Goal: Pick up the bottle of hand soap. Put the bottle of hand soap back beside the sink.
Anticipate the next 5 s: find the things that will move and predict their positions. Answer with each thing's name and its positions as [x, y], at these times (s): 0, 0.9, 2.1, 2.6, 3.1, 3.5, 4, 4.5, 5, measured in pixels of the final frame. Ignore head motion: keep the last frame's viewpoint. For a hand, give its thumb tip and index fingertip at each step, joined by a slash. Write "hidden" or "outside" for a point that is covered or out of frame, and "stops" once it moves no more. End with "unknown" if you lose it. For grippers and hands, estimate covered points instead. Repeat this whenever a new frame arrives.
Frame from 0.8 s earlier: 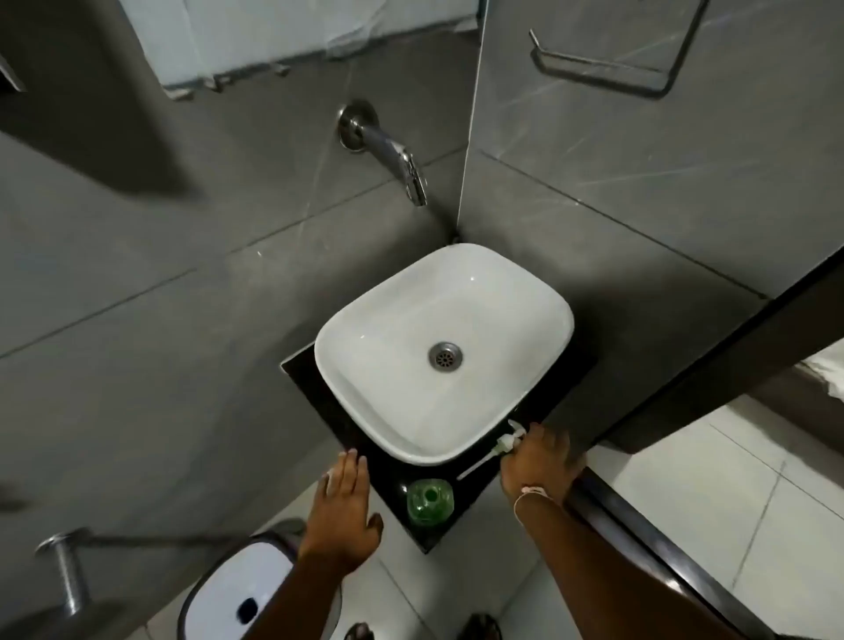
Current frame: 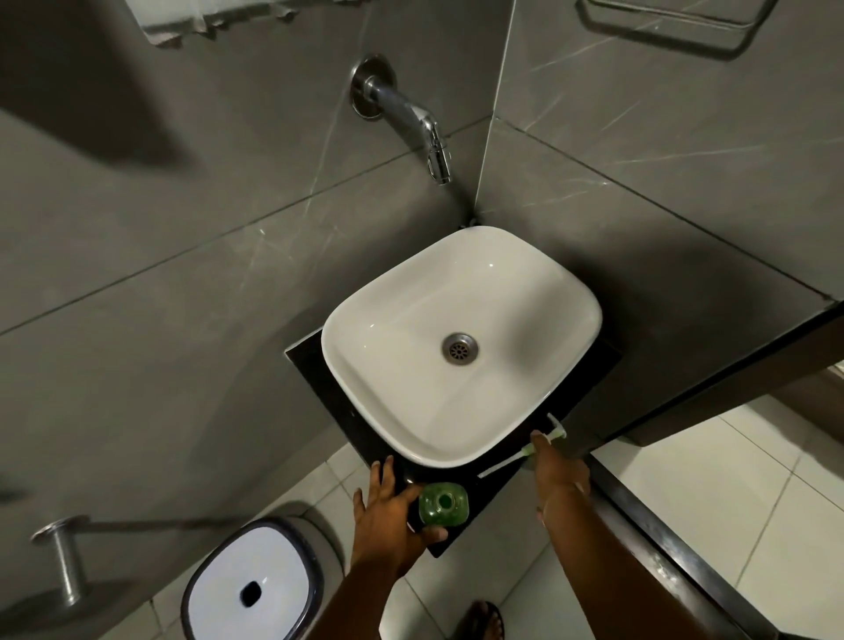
white soap pump with tube: [545, 438] [442, 496] [445, 501] [444, 507] [444, 495] stops
right hand: [531, 432]/[532, 463] [430, 517]/[449, 500] [422, 519]/[439, 476] [431, 518]/[438, 487] [421, 515]/[445, 499] [432, 511]/[439, 484] [435, 512]/[437, 481] [442, 509]/[444, 483] [419, 513]/[454, 502]

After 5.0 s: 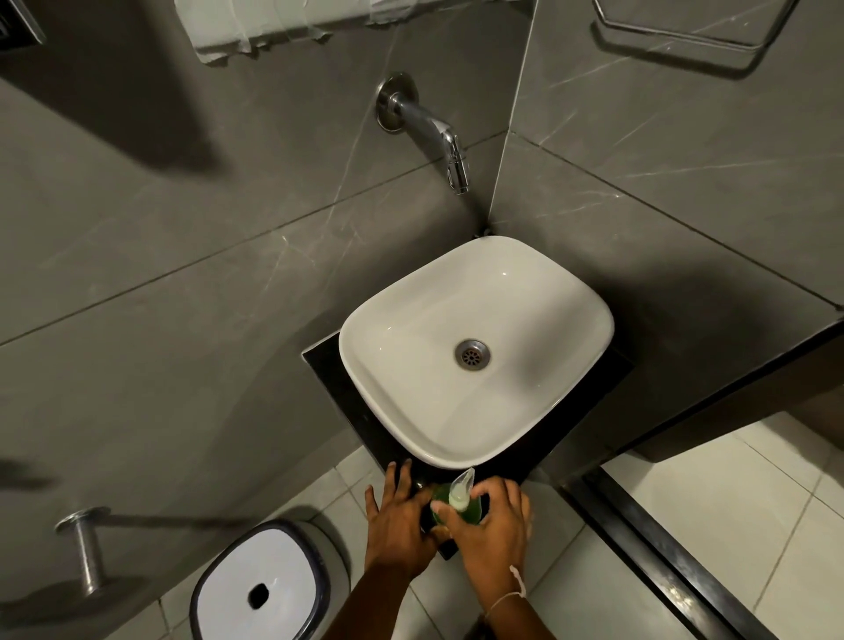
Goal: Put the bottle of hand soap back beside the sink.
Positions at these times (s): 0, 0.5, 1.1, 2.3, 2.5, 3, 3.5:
right hand: [432, 511]/[466, 502] [437, 514]/[457, 480] [429, 508]/[461, 497] [428, 514]/[459, 501] [434, 513]/[457, 486] [432, 511]/[461, 499] [455, 530]/[467, 523]

